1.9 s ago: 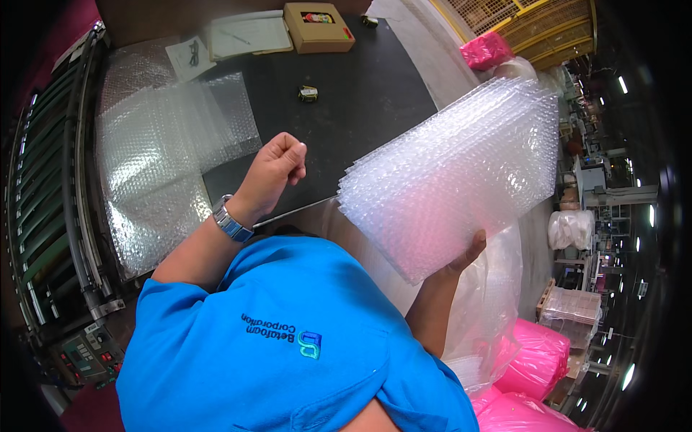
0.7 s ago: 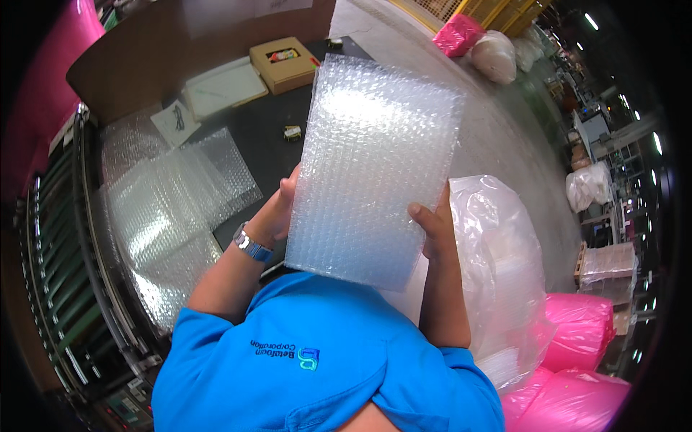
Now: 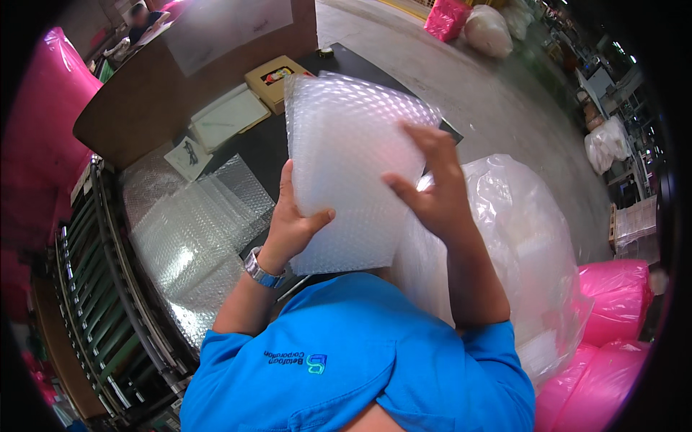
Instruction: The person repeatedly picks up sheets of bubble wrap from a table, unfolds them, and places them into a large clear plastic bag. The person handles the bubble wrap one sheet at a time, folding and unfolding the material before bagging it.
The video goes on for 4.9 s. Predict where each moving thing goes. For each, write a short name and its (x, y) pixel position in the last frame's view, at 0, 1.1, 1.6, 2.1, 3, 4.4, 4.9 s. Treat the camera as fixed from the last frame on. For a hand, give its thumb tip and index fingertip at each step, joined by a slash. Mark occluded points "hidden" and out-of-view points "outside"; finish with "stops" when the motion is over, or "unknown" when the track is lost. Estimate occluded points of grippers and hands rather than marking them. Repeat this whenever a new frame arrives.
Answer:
stack of bubble wrap sheets: (351, 173) (299, 165) (306, 168) (291, 168) (267, 167) (586, 323) (494, 263)
large clear plastic bag: (506, 265) (506, 265) (506, 265) (506, 265) (506, 265) (506, 265) (530, 287)
left hand: (333, 213)/(299, 161) (250, 194)/(285, 177) (255, 201)/(286, 190) unknown
right hand: (385, 183)/(403, 124) (445, 154)/(436, 150) (391, 185)/(386, 180) (444, 169)/(434, 180) (455, 193)/(443, 208) (579, 376)/(583, 357) (491, 290)/(505, 290)

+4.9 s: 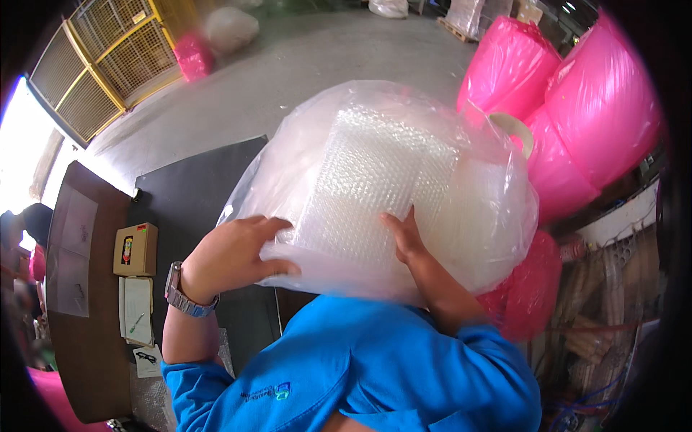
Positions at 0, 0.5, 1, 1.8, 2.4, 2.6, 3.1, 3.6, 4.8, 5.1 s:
stack of bubble wrap sheets: (365, 194) (358, 183) (312, 157) hidden hidden hidden hidden hidden hidden hidden
stack of bubble wrap sheets: (162, 413) (162, 413) (162, 413) (162, 413) (162, 413) (162, 413) (148, 391) (124, 354) (132, 380) (137, 374)
large clear plastic bag: (384, 194) (388, 190) (394, 119) (335, 183) (268, 204) stops
left hand: (287, 262)/(281, 219) (244, 153)/(240, 156) (208, 32)/(225, 18) (264, 254)/(259, 229) (192, 378)/(187, 373) (196, 411)/(193, 410) (198, 416)/(195, 425) (181, 396)/(186, 384) (179, 371)/(171, 362) (176, 374)/(168, 371)
right hand: (384, 214)/(403, 193) (380, 217)/(393, 193) (326, 171)/(346, 153) (369, 226)/(342, 197) (184, 342)/(164, 329) (169, 329)/(170, 315) (186, 365)/(196, 369) (175, 381)/(168, 352) (151, 322)/(162, 330) (158, 328)/(166, 332)

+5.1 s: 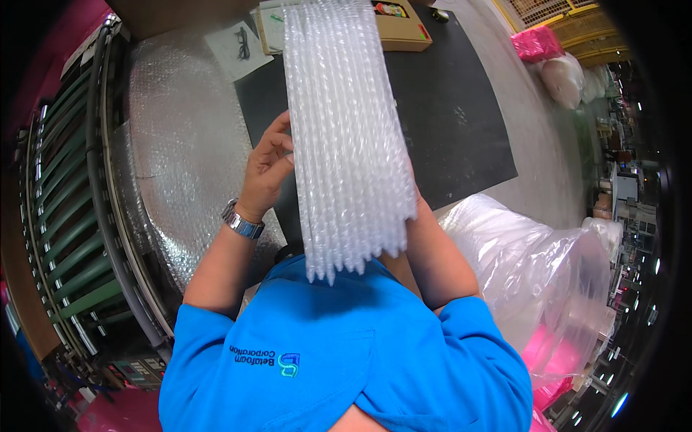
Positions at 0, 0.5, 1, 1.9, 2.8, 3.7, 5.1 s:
stack of bubble wrap sheets: (346, 140) (328, 163) (390, 118) (347, 145) (384, 138) (494, 186) hidden
left hand: (294, 158)/(294, 142) (301, 178)/(300, 157) (307, 161)/(310, 147) (310, 150)/(311, 133) (325, 165)/(308, 147) (434, 158)/(424, 171) (438, 53)/(435, 80)
right hand: (391, 138)/(365, 133) (350, 168)/(343, 163) (413, 149)/(391, 122) (383, 145)/(365, 140) (422, 155)/(437, 130) (526, 238)/(505, 202) unknown

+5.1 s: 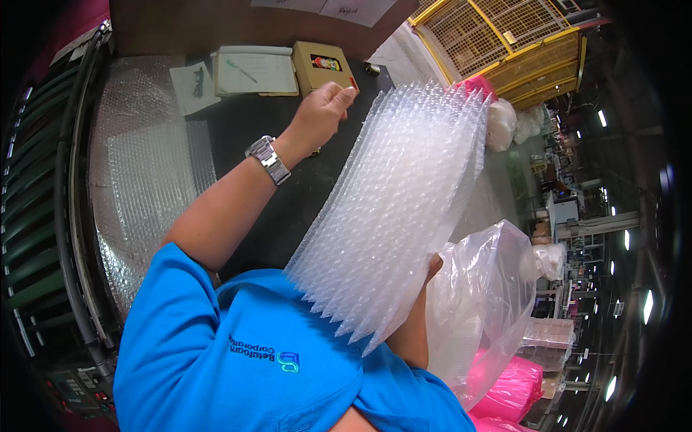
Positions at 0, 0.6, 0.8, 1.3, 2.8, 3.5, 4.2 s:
stack of bubble wrap sheets: hidden (386, 207) (385, 204) (383, 205) (374, 200) stops
left hand: (350, 89)/(348, 112) (375, 111)/(355, 129) (348, 86)/(343, 106) (357, 110)/(344, 121) (344, 113)/(333, 130) (322, 114)/(316, 135) (339, 119)/(323, 135)

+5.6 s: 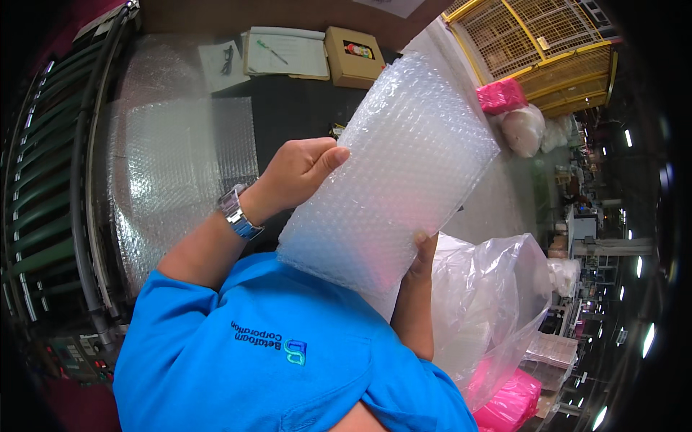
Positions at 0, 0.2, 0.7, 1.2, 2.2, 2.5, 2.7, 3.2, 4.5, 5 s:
left hand: (341, 147)/(326, 167) (299, 109)/(303, 133) (333, 139)/(327, 158) (342, 120)/(331, 133) (352, 101)/(343, 115) (326, 71)/(325, 91) (325, 81)/(329, 83) (337, 110)/(336, 115) (302, 66)/(306, 81) (357, 70)/(351, 88)
right hand: (420, 235)/(423, 201) (421, 238)/(421, 206) (422, 246)/(415, 210) (420, 245)/(415, 208) (416, 243)/(412, 205) (413, 245)/(412, 206) stops

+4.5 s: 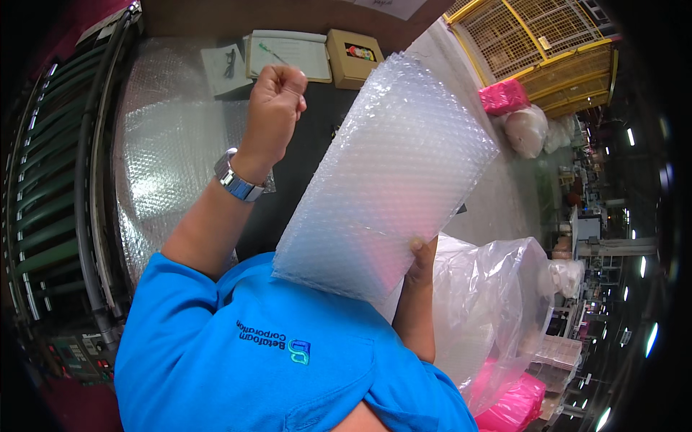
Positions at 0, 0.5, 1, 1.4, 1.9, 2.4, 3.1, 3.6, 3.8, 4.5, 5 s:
stack of bubble wrap sheets: (385, 181) (382, 181) (404, 188) (400, 186) (403, 188) (400, 187) (397, 190) (398, 189) (399, 187) (411, 187) (415, 185)
left hand: (303, 68)/(307, 83) (357, 72)/(352, 89) (314, 117)/(311, 139) (347, 154)/(346, 158) (317, 131)/(315, 154) (312, 132)/(314, 142) (331, 131)/(330, 144) (309, 113)/(309, 131) (321, 132)/(321, 142) (287, 141)/(291, 154) (316, 194)/(302, 205)
right hand: (414, 243)/(422, 201) (413, 247)/(419, 205) (438, 241)/(424, 211) (437, 240)/(421, 211) (441, 241)/(423, 211) (440, 242)/(419, 209) (433, 246)/(415, 212) (435, 247)/(418, 211) (438, 246)/(417, 212) (443, 243)/(423, 210) (454, 243)/(424, 207)

